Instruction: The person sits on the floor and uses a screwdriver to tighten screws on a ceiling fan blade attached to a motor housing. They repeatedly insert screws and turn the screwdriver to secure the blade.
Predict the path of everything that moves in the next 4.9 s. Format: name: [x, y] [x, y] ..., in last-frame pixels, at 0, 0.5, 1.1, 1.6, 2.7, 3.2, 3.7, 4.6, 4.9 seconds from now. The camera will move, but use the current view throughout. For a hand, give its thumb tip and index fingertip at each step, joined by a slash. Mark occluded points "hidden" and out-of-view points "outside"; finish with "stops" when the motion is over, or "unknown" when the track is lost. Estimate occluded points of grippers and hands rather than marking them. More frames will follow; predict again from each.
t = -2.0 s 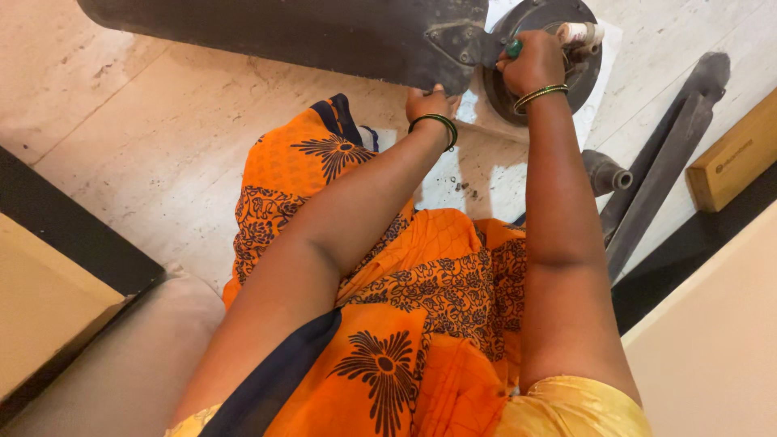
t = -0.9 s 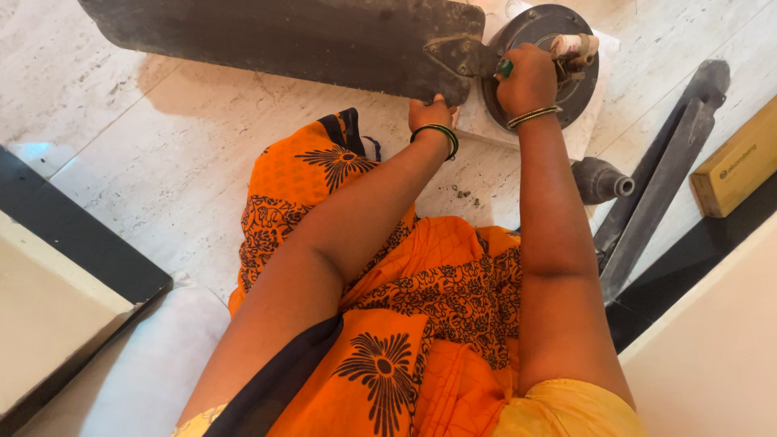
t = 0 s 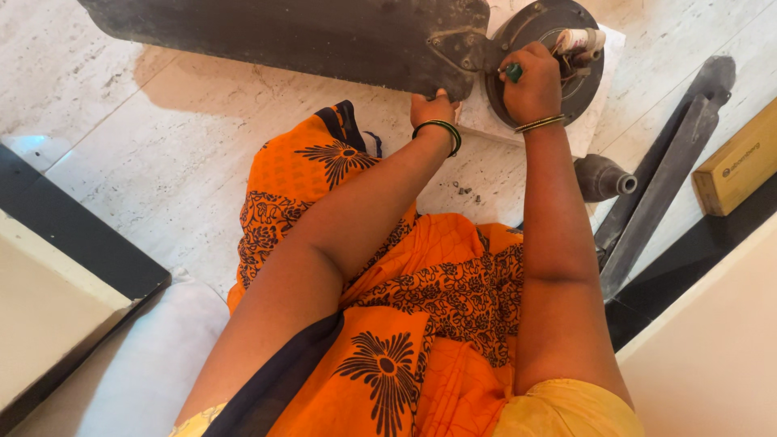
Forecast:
green-handled screwdriver: [514, 72] [508, 64] [507, 71] [514, 68] [518, 70] [511, 76] [533, 75] [558, 48] [554, 48]
dark fan blade with bracket: [289, 32] [288, 36] [288, 33] [288, 33] [276, 29] stops
left hand: [444, 90]/[438, 93] [442, 91]/[436, 97] [450, 99]/[424, 103] [470, 79]/[469, 73] [500, 65]/[498, 60] stops
right hand: [507, 70]/[504, 66] [503, 67]/[503, 68] [503, 66]/[503, 67] [504, 65]/[508, 65] [510, 64]/[505, 56] [506, 66]/[502, 56] [517, 72]/[521, 52] [548, 47]/[572, 33] [543, 49]/[565, 32]

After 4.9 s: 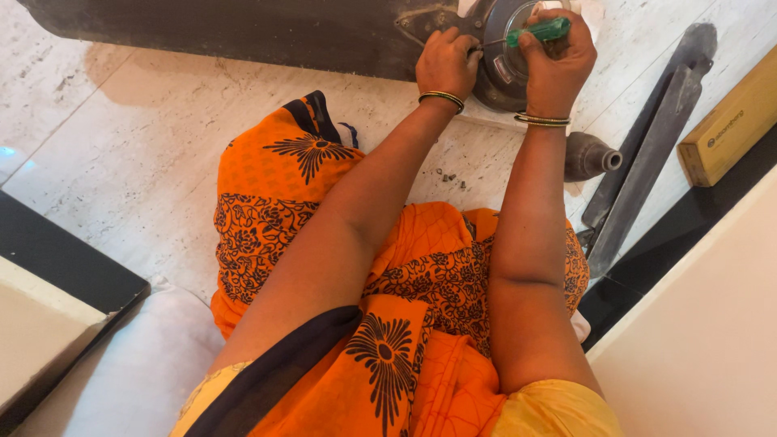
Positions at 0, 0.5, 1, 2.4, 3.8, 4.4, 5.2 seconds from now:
green-handled screwdriver: [531, 34] [525, 33] [526, 32] [521, 32] [513, 43] [492, 69] [396, 133]
dark fan blade with bracket: [243, 24] [242, 26] [242, 29] [239, 24] [246, 28] [244, 23] [280, 15]
left hand: [480, 53]/[476, 45] [479, 54]/[474, 45] [478, 54]/[478, 43] [487, 50]/[491, 38] [467, 26]/[480, 12] [475, 46]/[485, 30] [419, 12]/[410, 13]
right hand: [520, 36]/[541, 18] [514, 39]/[531, 21] [513, 28]/[547, 4] [514, 23]/[529, 15] [524, 36]/[526, 22] [501, 62]/[506, 52] [395, 95]/[398, 86]

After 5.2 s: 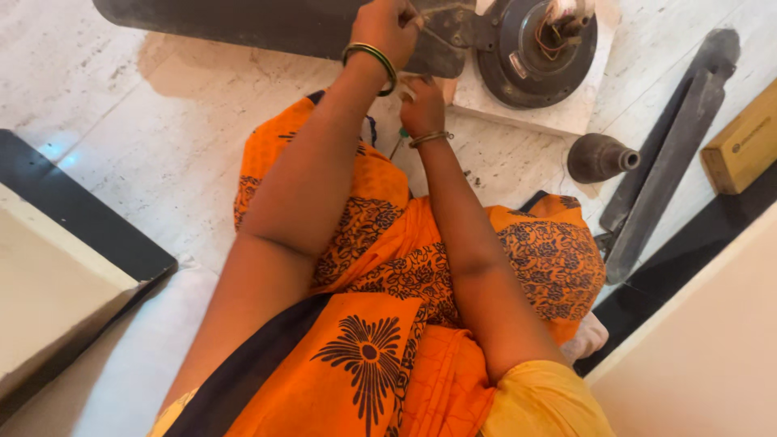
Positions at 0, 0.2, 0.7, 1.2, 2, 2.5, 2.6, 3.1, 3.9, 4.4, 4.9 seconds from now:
green-handled screwdriver: [403, 134] [394, 153] [428, 151] [539, 180] [564, 133] [580, 101] [553, 102] [508, 112] [515, 114] stops
dark fan blade with bracket: [289, 22] [289, 22] [289, 22] [289, 22] [289, 22] [289, 22] [289, 22] [284, 4] stops
small metal screw: hidden hidden hidden hidden hidden hidden [537, 57] [517, 59] [518, 63] [517, 60] [523, 58]
left hand: [421, 13]/[412, 14] [435, 20]/[432, 32] [431, 57]/[430, 68] [433, 28]/[435, 32] [481, 163]/[476, 166] [443, 82]/[442, 86] [443, 78]/[440, 73] [457, 77]/[454, 78] [463, 79]/[463, 93] stops
right hand: [402, 96]/[405, 87] [381, 91]/[383, 86] [425, 110]/[428, 112] [544, 133]/[547, 124] [689, 110]/[688, 100] [562, 60]/[564, 51] [543, 64]/[544, 55] [520, 64]/[525, 57] [518, 65]/[523, 59] [521, 63]/[526, 58] [528, 61]/[531, 55]

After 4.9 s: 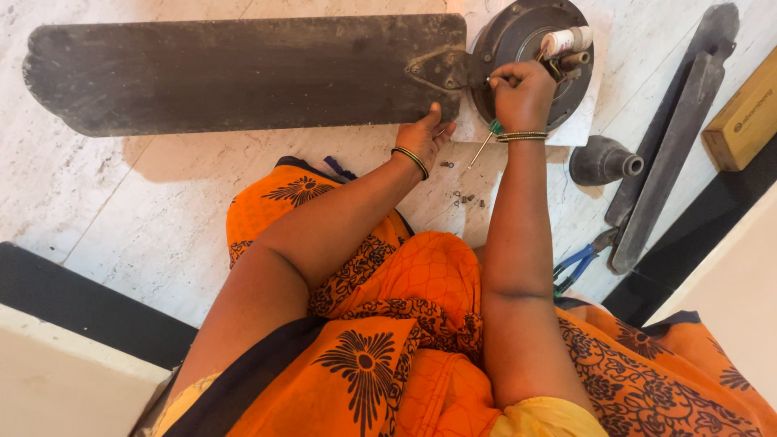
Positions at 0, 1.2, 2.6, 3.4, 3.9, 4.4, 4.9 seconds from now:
green-handled screwdriver: [495, 129] [487, 142] [496, 134] [497, 133] [491, 136] [483, 150] [488, 148]

